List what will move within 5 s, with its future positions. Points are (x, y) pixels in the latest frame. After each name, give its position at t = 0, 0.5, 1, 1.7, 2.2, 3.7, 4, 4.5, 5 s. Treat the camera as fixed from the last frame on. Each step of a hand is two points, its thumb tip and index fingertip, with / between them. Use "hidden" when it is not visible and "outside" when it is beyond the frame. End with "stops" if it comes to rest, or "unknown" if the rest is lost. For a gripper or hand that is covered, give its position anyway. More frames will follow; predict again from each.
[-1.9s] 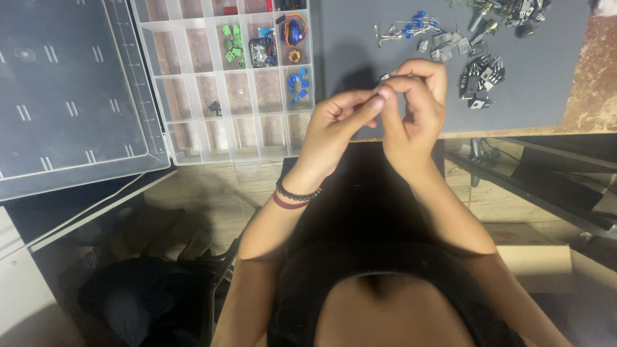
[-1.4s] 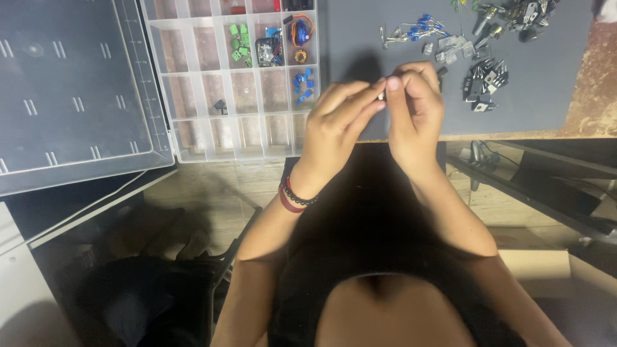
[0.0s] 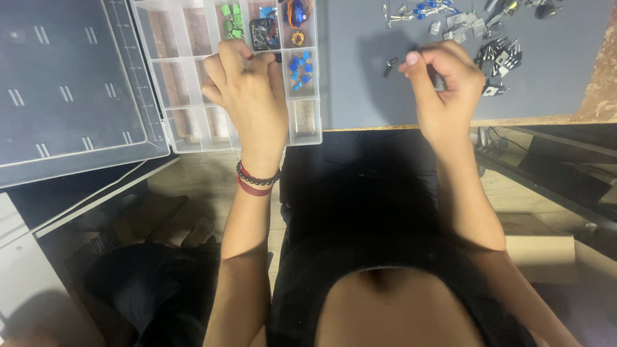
small square black IC chip: (278, 58) (276, 61) (275, 64) (275, 72) (274, 78) stops
small black IC chip: (387, 71) hidden hidden (392, 63) (385, 82) (380, 87) (383, 90) (386, 84) (389, 77)
left hand: (268, 68)/(271, 62) (264, 70)/(271, 73) (260, 80)/(269, 72) (337, 79)/(338, 60) (384, 90)/(390, 69) (381, 94)/(386, 73) (386, 99)/(391, 79) (378, 96)/(389, 87) (385, 90)/(390, 76)
right hand: (410, 53)/(401, 70) (383, 77)/(388, 63) (383, 77)/(386, 64) (392, 63)/(405, 54) (391, 78)/(397, 73) (384, 84)/(398, 85) (383, 91)/(390, 83) (380, 97)/(395, 87) (393, 78)/(390, 67)

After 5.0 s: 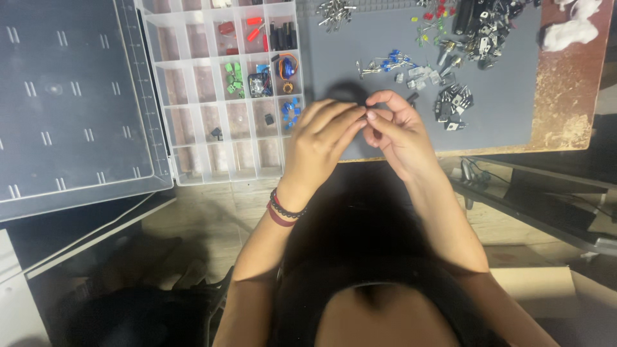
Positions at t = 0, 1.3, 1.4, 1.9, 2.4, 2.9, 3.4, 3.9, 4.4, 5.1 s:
small black IC chip: (366, 114) (364, 114) (364, 114) (363, 113) (365, 108) (365, 104) (375, 100) (375, 101) (374, 100) (355, 114)
left hand: (363, 123)/(365, 112) (357, 117)/(361, 105) (358, 117)/(361, 104) (358, 117)/(359, 110) (361, 113)/(361, 105) (358, 107)/(360, 101) (372, 105)/(369, 95) (373, 105)/(369, 96) (371, 103)/(369, 87) (352, 122)/(353, 107)
right hand: (371, 115)/(368, 107) (369, 116)/(367, 117) (368, 116)/(369, 115) (367, 113)/(368, 109) (368, 108)/(372, 104) (368, 105)/(369, 99) (370, 104)/(380, 97) (370, 102)/(376, 97) (378, 102)/(377, 98) (351, 116)/(361, 120)

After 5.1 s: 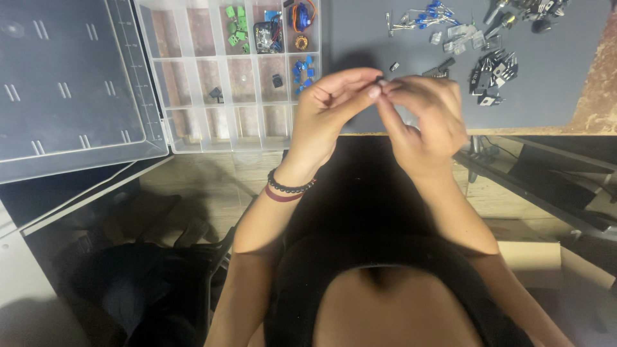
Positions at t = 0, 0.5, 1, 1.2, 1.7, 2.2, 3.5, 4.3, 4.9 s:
small black IC chip: (380, 84) (268, 67) (273, 60) stops
tiny black chip with silver pins: (394, 67) (394, 67) (394, 67) (394, 67) (401, 64) (402, 82) (384, 88) (389, 95) (388, 94)
left hand: (375, 93)/(377, 74) (268, 71)/(267, 66) (265, 72)/(270, 56) (290, 69)/(289, 61) (369, 80)/(377, 71) (396, 85)/(406, 74) (385, 94)/(383, 84) (385, 98)/(385, 88) (391, 103)/(389, 87)
right hand: (376, 87)/(388, 93) (396, 78)/(402, 89) (403, 71)/(404, 68) (392, 70)/(401, 58) (405, 64)/(402, 63) (402, 81)/(405, 81) (393, 95)/(391, 84) (395, 99)/(397, 93) (389, 99)/(392, 95)

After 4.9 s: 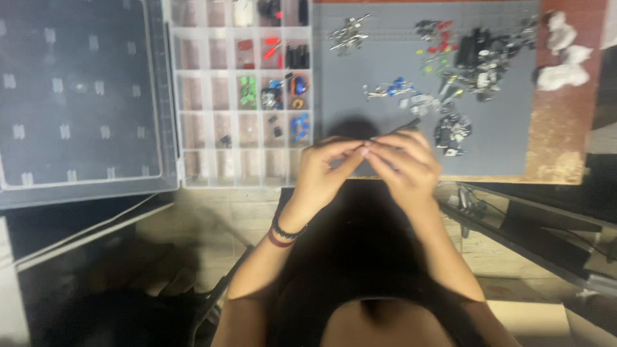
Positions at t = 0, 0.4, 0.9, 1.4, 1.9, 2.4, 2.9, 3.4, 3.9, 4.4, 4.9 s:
tiny black chip with silver pins: (365, 146) (337, 140) (277, 128) (278, 126) (278, 123) stops
long black IC chip: (412, 124) (412, 124) (412, 124) (412, 124) hidden hidden hidden (403, 124) (406, 129) (372, 132) (374, 140)
left hand: (368, 153)/(366, 140) (330, 144)/(331, 137) (271, 133)/(273, 129) (279, 133)/(276, 125) (327, 138)/(325, 133) (378, 154)/(377, 149) (376, 156)/(377, 150) (372, 153)/(374, 149) (373, 153)/(375, 146) (369, 144)/(369, 126) (367, 139)/(368, 128)
right hand: (366, 148)/(368, 145) (356, 156)/(364, 144) (389, 114)/(389, 112) (422, 115)/(425, 109) (407, 137)/(408, 128) (406, 135)/(408, 135) (407, 136)/(403, 128) (405, 133)/(404, 131) (408, 131)/(404, 126) (375, 136)/(382, 129) (370, 148)/(381, 142)

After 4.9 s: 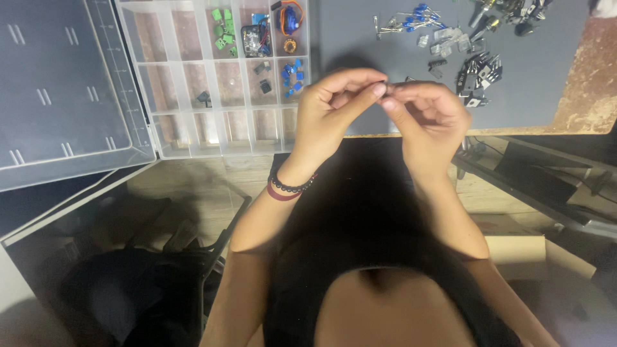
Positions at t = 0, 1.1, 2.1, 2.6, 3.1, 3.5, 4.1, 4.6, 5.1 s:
long black IC chip: (388, 89) (379, 91) (380, 44) (387, 44) (390, 33) (400, 29) (392, 23) (398, 19) (388, 27)
left hand: (381, 89)/(382, 74) (374, 96)/(379, 71) (371, 47)/(383, 29) (379, 50)/(387, 35) (389, 34)/(393, 20) (398, 35)/(401, 14) (379, 22)/(391, 10) (389, 22)/(388, 20) (389, 34)/(387, 27)
right hand: (382, 99)/(397, 91) (369, 107)/(381, 80) (368, 52)/(386, 29) (371, 53)/(391, 32) (378, 37)/(391, 14) (393, 36)/(408, 13) (381, 31)/(403, 7) (384, 28)/(397, 9) (384, 25)/(393, 15)

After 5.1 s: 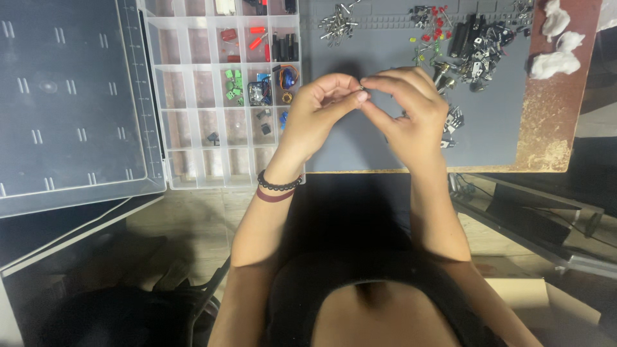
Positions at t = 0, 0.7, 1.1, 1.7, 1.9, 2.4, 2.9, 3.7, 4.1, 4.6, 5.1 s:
long black IC chip: (363, 91) (360, 91) (365, 95) (368, 96) (364, 96) (368, 96) (371, 102) (384, 88) (372, 94) (375, 97) (377, 97)
left hand: (365, 95)/(363, 90) (362, 101)/(358, 84) (361, 97)/(364, 87) (364, 99)/(369, 87) (360, 95)/(369, 86) (360, 91)/(368, 86) (368, 103)/(376, 99) (369, 94)/(368, 81) (374, 102)/(381, 85) (374, 103)/(382, 93) (373, 101)/(385, 82)
right hand: (358, 90)/(364, 83) (354, 97)/(360, 86) (355, 102)/(369, 87) (361, 98)/(369, 88) (358, 98)/(366, 88) (361, 101)/(370, 88) (364, 104)/(373, 94) (393, 89)/(381, 82) (383, 94)/(376, 105) (391, 92)/(380, 119) (389, 100)/(383, 92)

